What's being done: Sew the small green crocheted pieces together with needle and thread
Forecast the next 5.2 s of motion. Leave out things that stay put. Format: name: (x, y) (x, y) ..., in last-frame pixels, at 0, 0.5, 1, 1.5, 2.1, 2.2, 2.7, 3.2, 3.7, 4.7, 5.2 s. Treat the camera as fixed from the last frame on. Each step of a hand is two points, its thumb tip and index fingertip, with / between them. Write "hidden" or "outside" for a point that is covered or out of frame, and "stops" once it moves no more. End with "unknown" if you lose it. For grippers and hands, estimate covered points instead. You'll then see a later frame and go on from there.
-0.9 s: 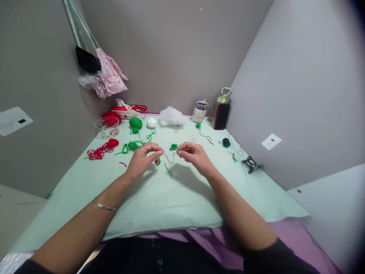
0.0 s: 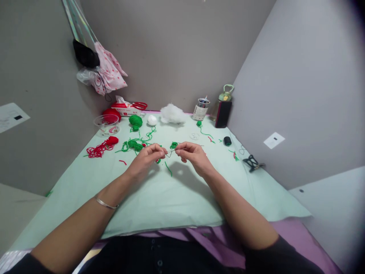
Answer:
needle with dark thread: (172, 152) (171, 155) (171, 154) (174, 154) (178, 155) (178, 155) (182, 153) (195, 143) (201, 140) (170, 157) (170, 155)
left hand: (166, 153)/(163, 155) (170, 153)/(168, 157) (171, 153)/(167, 158) (174, 157)/(171, 158) (172, 160)/(168, 161) (171, 160)/(165, 162) (173, 159)/(170, 161) (169, 159)/(165, 162) (168, 154)/(164, 158) (170, 155)/(168, 161) (167, 150)/(165, 157)
right hand: (176, 152)/(176, 151) (172, 155)/(172, 151) (173, 154)/(173, 153) (178, 149)/(178, 151) (181, 145)/(182, 146) (183, 144)/(183, 145) (192, 138)/(192, 139) (209, 128)/(212, 130) (213, 128)/(216, 130) (169, 154)/(169, 160) (172, 152)/(171, 156)

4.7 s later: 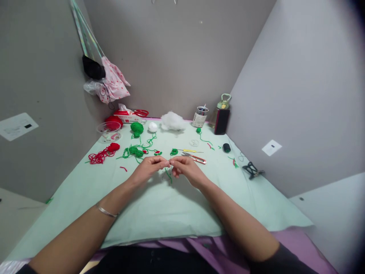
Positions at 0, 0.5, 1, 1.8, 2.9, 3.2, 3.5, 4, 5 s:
left hand: (170, 162)/(169, 168) (168, 157)/(166, 164) (166, 156)/(167, 160) (170, 163)/(164, 164) (171, 162)/(171, 165) (170, 166)/(169, 167) (171, 166)/(164, 166) (164, 157)/(160, 155) (168, 161)/(168, 162)
right hand: (169, 161)/(169, 167) (172, 159)/(171, 163) (168, 169)/(163, 170) (171, 162)/(171, 167) (169, 168)/(165, 171) (171, 163)/(170, 168) (171, 162)/(171, 168) (174, 158)/(174, 163) (167, 170)/(163, 173)

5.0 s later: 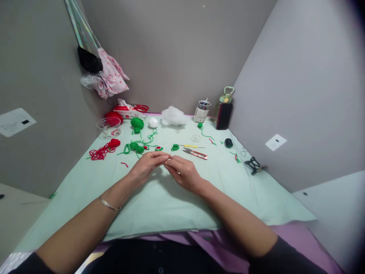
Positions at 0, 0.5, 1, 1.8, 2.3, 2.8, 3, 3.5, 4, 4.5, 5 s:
needle with dark thread: (168, 161) (171, 161) (169, 159) (179, 148) (207, 138) (202, 128) (198, 131) (190, 136) (175, 146) (179, 149) (176, 146)
green crocheted ball with yarn tail: (200, 126) (200, 126) (200, 126) (200, 126) (200, 126) (200, 126) (192, 128) (163, 137) (161, 151) (178, 201) (151, 143)
left hand: (169, 156)/(169, 157) (170, 161)/(170, 163) (169, 157)/(162, 158) (155, 144)/(152, 143) (165, 154)/(163, 154) (178, 174)/(179, 173) (182, 183)/(183, 181) (160, 144)/(169, 155) (164, 148)/(164, 150) (173, 224)/(184, 200) (153, 140)/(152, 141)
right hand: (168, 165)/(164, 168) (171, 157)/(171, 163) (170, 157)/(171, 164) (194, 137)/(190, 140) (222, 124)/(219, 124) (202, 121)/(201, 122) (196, 123)/(200, 121) (169, 139)/(166, 139) (175, 146)/(171, 145) (186, 139)/(180, 135) (178, 145)/(179, 147)

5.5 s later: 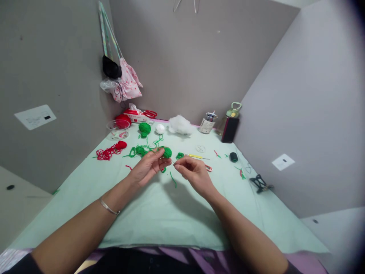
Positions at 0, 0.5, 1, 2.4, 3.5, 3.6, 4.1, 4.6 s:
green crocheted ball with yarn tail: (167, 153) (170, 158) (172, 156) (174, 160) (174, 163) (174, 163) (172, 161) (170, 162)
left hand: (167, 149)/(165, 152) (170, 153)/(168, 152) (166, 148)/(169, 148) (175, 161)/(175, 157) (176, 165)/(175, 160) (176, 165)/(175, 160) (174, 161)/(175, 157) (175, 164)/(178, 158)

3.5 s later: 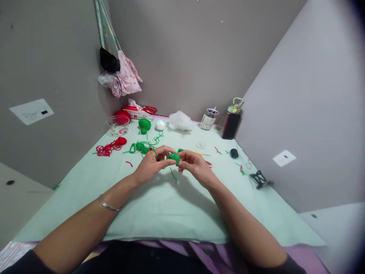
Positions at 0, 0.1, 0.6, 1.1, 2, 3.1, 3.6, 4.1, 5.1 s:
needle with dark thread: (178, 164) (178, 164) (176, 165) (177, 163) (179, 163) (177, 171) (176, 173) (177, 172) (182, 157)
green crocheted ball with yarn tail: (175, 158) (175, 158) (174, 157) (172, 157) (173, 160) (173, 173) (172, 172) (173, 172) (176, 167)
left hand: (176, 161)/(175, 156) (176, 161)/(175, 156) (175, 157)/(176, 153) (176, 160)/(178, 154) (178, 164)/(179, 158) (176, 176)/(176, 172) (176, 178)/(172, 174) (177, 177)/(171, 174) (179, 169)/(178, 165)
right hand: (176, 163)/(176, 161) (176, 163)/(176, 162) (175, 163)/(179, 165) (177, 162)/(177, 161) (179, 161)/(177, 161) (181, 168)/(178, 169) (176, 172)/(174, 171) (176, 171)/(174, 171) (185, 152)/(182, 153)

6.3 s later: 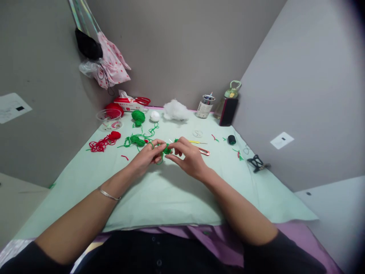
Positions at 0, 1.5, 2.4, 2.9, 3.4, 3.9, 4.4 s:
needle with dark thread: (170, 145) (207, 126) (208, 126) (215, 124) (191, 161) (173, 158) (169, 156)
green crocheted ball with yarn tail: (167, 150) (170, 153) (172, 152) (170, 154) (166, 145) (165, 141) (164, 140)
left hand: (168, 144)/(165, 147) (171, 152)/(174, 147) (173, 154)/(173, 149) (175, 157)/(169, 153) (170, 150)/(165, 141) (169, 147)/(164, 137) (165, 145)/(162, 136)
right hand: (168, 152)/(167, 150) (221, 116)/(222, 115) (221, 115)/(222, 116) (227, 113)/(227, 115) (213, 162)/(208, 165) (177, 151)/(175, 152) (171, 153)/(170, 154)

